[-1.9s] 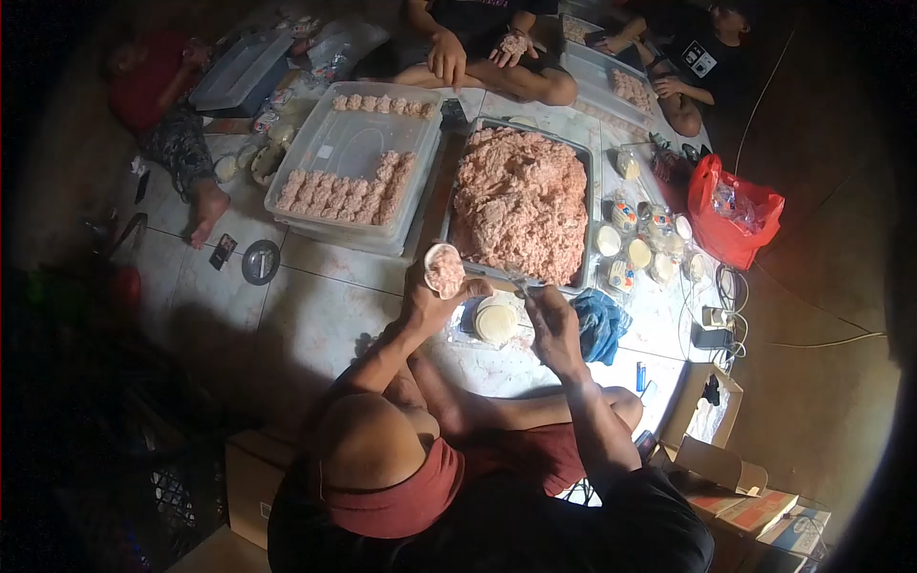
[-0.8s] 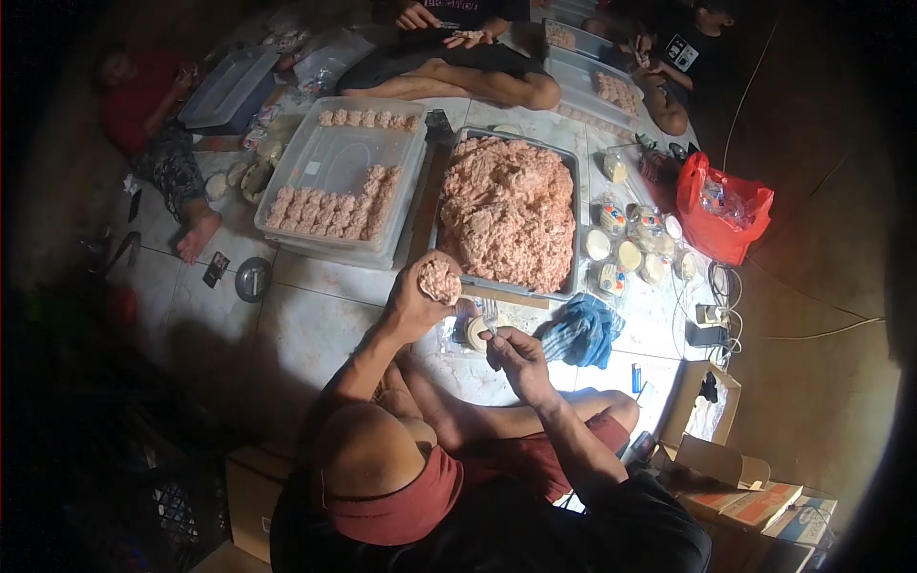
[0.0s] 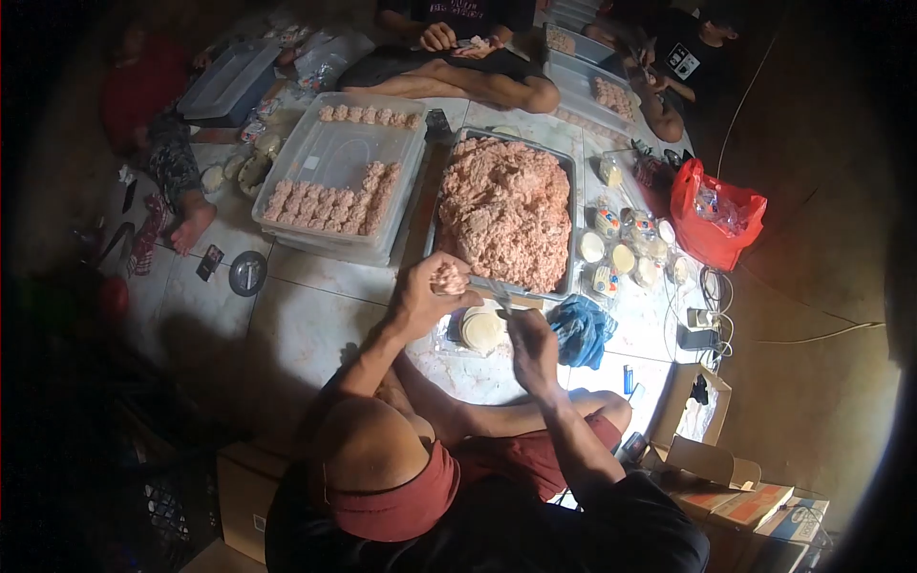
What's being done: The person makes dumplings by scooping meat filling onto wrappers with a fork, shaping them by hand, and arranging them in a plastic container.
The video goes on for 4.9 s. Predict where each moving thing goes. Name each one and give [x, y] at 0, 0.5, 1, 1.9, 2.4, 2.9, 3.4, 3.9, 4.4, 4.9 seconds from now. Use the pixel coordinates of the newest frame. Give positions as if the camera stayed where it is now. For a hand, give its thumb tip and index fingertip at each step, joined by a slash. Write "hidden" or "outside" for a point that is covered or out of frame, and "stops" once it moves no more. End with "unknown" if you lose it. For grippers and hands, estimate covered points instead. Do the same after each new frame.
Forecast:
metal fork: [503, 305] [483, 299] [516, 282] [492, 305] [518, 313] [526, 298] [516, 326] [494, 312] [512, 324] [513, 305]
meat-filled dumpling wrapper: [449, 279] [460, 284] [455, 291] [463, 297] [466, 294] [467, 291] [466, 286] [464, 288] [458, 278] [465, 288]
left hand: [482, 300]/[466, 272] [488, 307]/[474, 284] [471, 302]/[455, 284] [491, 314]/[482, 287] [492, 318]/[482, 297] [491, 318]/[483, 290] [494, 300]/[478, 283] [491, 305]/[475, 286] [492, 290]/[462, 257] [494, 306]/[482, 282]
right hand: [510, 321]/[505, 317] [486, 324]/[480, 319] [523, 302]/[523, 298] [516, 325]/[517, 324] [531, 320]/[530, 319] [535, 319]/[537, 314] [528, 317]/[529, 317] [517, 324]/[517, 319] [514, 331]/[515, 331] [530, 314]/[529, 313]

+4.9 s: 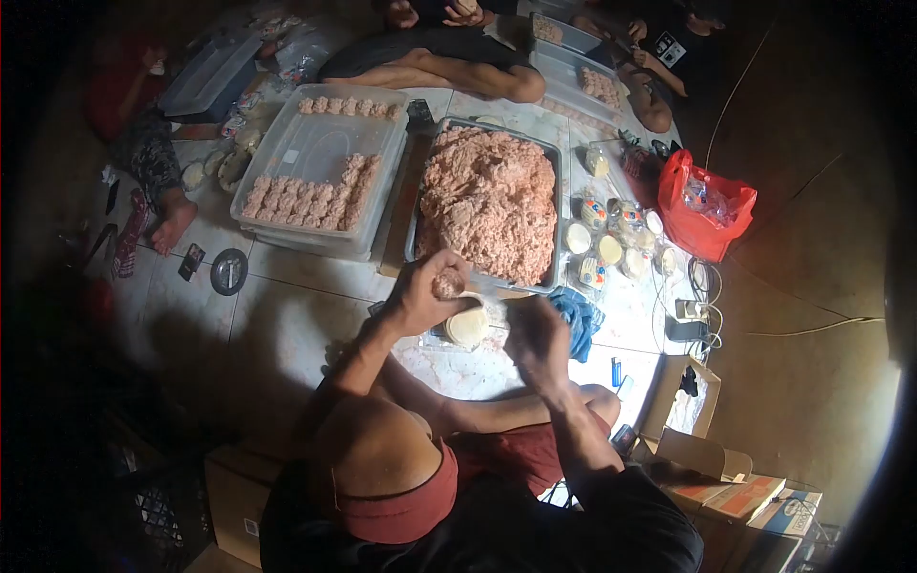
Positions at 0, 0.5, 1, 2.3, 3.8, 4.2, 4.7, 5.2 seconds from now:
metal fork: [497, 301] hidden hidden [524, 242] [546, 218] [543, 230] [537, 226] [559, 215]
meat-filled dumpling wrapper: [447, 284] [396, 269] [333, 173] stops
meat-filled dumpling wrapper: hidden hidden hidden hidden hidden [461, 322] [462, 327] [466, 303]
left hand: [477, 302]/[464, 277] [409, 272]/[415, 262] [308, 242]/[300, 230] [437, 314]/[438, 299] [467, 327]/[465, 313] [461, 320]/[452, 315] [465, 326]/[467, 312] [442, 262]/[476, 278]
right hand: [515, 310]/[513, 309] [506, 227]/[502, 212] [326, 175]/[323, 163] [530, 242]/[532, 250] [567, 226]/[560, 229] [561, 230]/[561, 237] [544, 227]/[544, 227] [576, 214]/[575, 213]

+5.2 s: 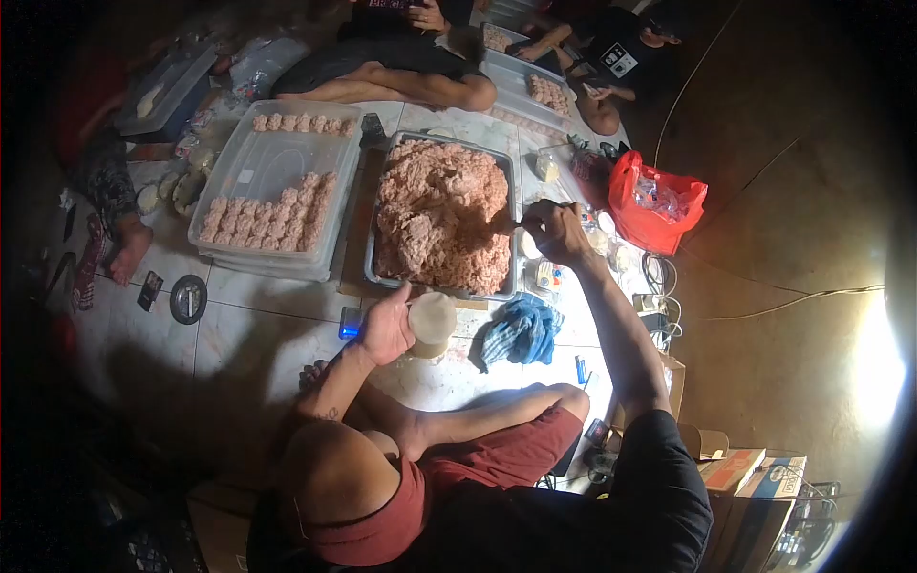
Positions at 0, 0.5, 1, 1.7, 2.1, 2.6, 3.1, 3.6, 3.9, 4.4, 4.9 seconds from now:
metal fork: [516, 223] [451, 255] [425, 307] [431, 291] [484, 252] [443, 290] [435, 305] [442, 302] [444, 295] [456, 296] [459, 312]
meat-filled dumpling wrapper: [431, 317] [414, 262] [380, 288] [399, 296] [416, 290] [412, 300] [401, 296] [405, 307] [429, 319] [406, 301] [404, 304]
left hand: [405, 278]/[439, 291] [336, 240]/[414, 225] [320, 258]/[385, 251] [377, 259]/[422, 263] [421, 274]/[436, 260] [370, 254]/[431, 276] [351, 257]/[419, 270] [369, 264]/[423, 275] [388, 275]/[424, 280] [427, 319]/[418, 288] [437, 332]/[417, 300]
right hand: [532, 221]/[531, 220] [465, 268]/[458, 261] [453, 323]/[436, 310] [464, 313]/[458, 300] [503, 269]/[499, 262] [468, 306]/[446, 292] [455, 322]/[435, 306] [458, 318]/[457, 314] [437, 312]/[434, 319] [462, 309]/[456, 317] [468, 322]/[464, 328]

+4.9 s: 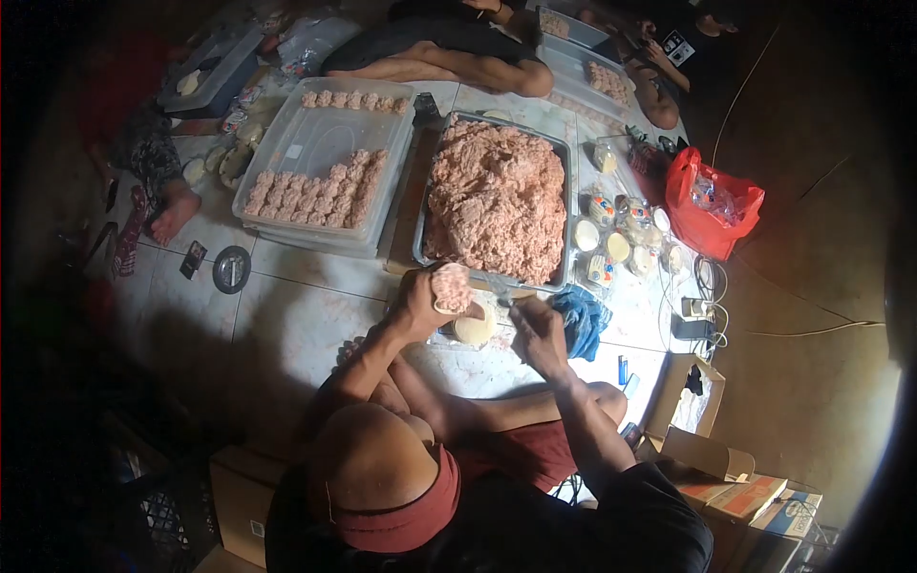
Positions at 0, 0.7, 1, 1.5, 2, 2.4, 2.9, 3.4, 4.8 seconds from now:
metal fork: [506, 301] [486, 311] [476, 305] [474, 308] [504, 302] [534, 257] [492, 308] [484, 316] [511, 321]
meat-filled dumpling wrapper: [450, 288] [437, 285] [450, 286] [447, 282] [457, 300] [460, 304] [466, 298] [462, 302] [451, 300]
left hand: [481, 320]/[463, 285] [471, 303]/[450, 276] [485, 310]/[462, 282] [482, 307]/[460, 281] [463, 304]/[459, 293] [483, 330]/[471, 306] [492, 315]/[472, 288] [485, 322]/[470, 300] [476, 313]/[466, 295]
right hand: [514, 312]/[509, 318] [492, 332]/[478, 328] [486, 324]/[483, 324] [483, 322]/[474, 316] [510, 320]/[508, 316] [552, 278]/[544, 261] [519, 323]/[516, 318] [513, 336]/[514, 340] [512, 333]/[513, 330]

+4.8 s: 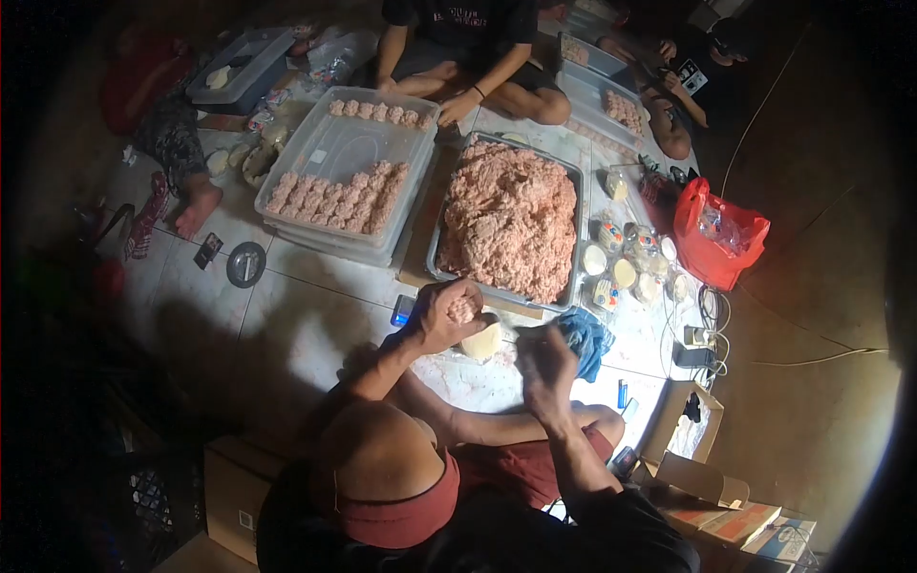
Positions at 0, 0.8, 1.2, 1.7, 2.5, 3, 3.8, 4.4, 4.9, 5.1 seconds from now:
metal fork: [517, 332] [542, 343] [541, 342] [551, 340] [549, 275] [560, 248] [559, 246] [497, 322] [543, 272] [560, 273]
meat-filled dumpling wrapper: [461, 309] [409, 301] [413, 303] [407, 303] [407, 303] [407, 303] hidden hidden hidden hidden
meat-filled dumpling wrapper: hidden hidden hidden hidden [478, 329] [478, 333] [482, 300] [433, 293] [460, 325] [459, 327]
left hand: [484, 324]/[476, 306] [418, 316]/[412, 296] [421, 318]/[415, 294] [404, 302]/[394, 273] [480, 346]/[487, 340] [485, 336]/[477, 325] [442, 259]/[493, 274] [390, 263]/[442, 255] [441, 284]/[479, 302] [441, 284]/[478, 303]
right hand: [518, 345]/[518, 342] [559, 370]/[560, 364] [555, 367]/[557, 363] [565, 363]/[566, 358] [561, 281]/[561, 287] [578, 257]/[578, 266] [572, 259]/[570, 254] [528, 331]/[524, 326] [558, 276]/[552, 279] [582, 278]/[578, 281]

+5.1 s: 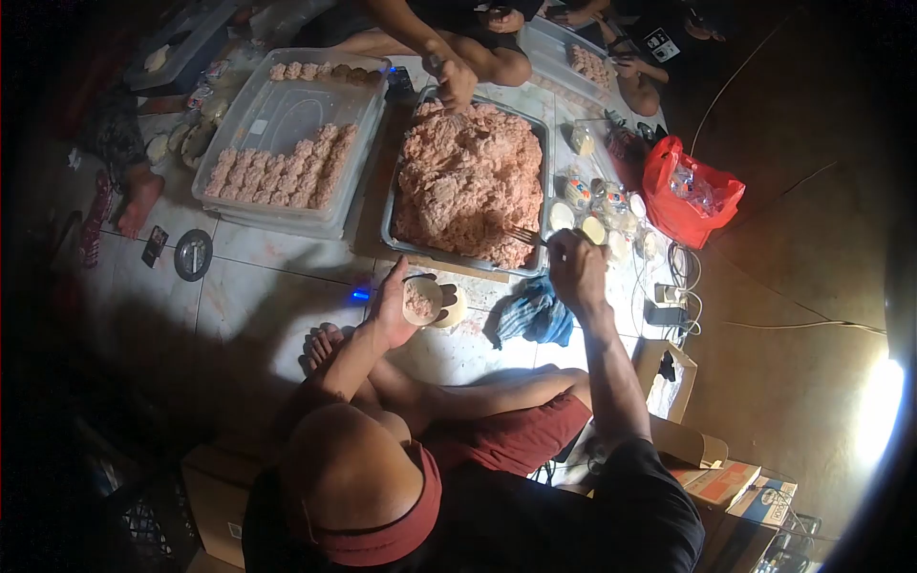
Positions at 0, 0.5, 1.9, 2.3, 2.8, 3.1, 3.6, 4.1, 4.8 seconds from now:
metal fork: [530, 238] [522, 197] [457, 291] [498, 212] [457, 290] [462, 292] [454, 283] [453, 307] [456, 293]
meat-filled dumpling wrapper: [421, 301] [420, 306] [415, 296] [413, 301] [418, 295] [418, 294] [434, 309] [412, 279] [410, 273]
left hand: [399, 255]/[440, 273] [401, 261]/[439, 282] [388, 241]/[446, 272] [398, 257]/[432, 284] [386, 232]/[449, 266] [383, 235]/[444, 267] [402, 242]/[427, 237] [442, 294]/[429, 277] [437, 298]/[415, 264]
right hand: [555, 244]/[550, 247] [548, 209]/[541, 211] [475, 304]/[462, 295] [513, 227]/[506, 217] [486, 302]/[477, 296] [486, 308]/[471, 296] [438, 303]/[436, 295] [458, 314]/[451, 320] [466, 312]/[460, 307]

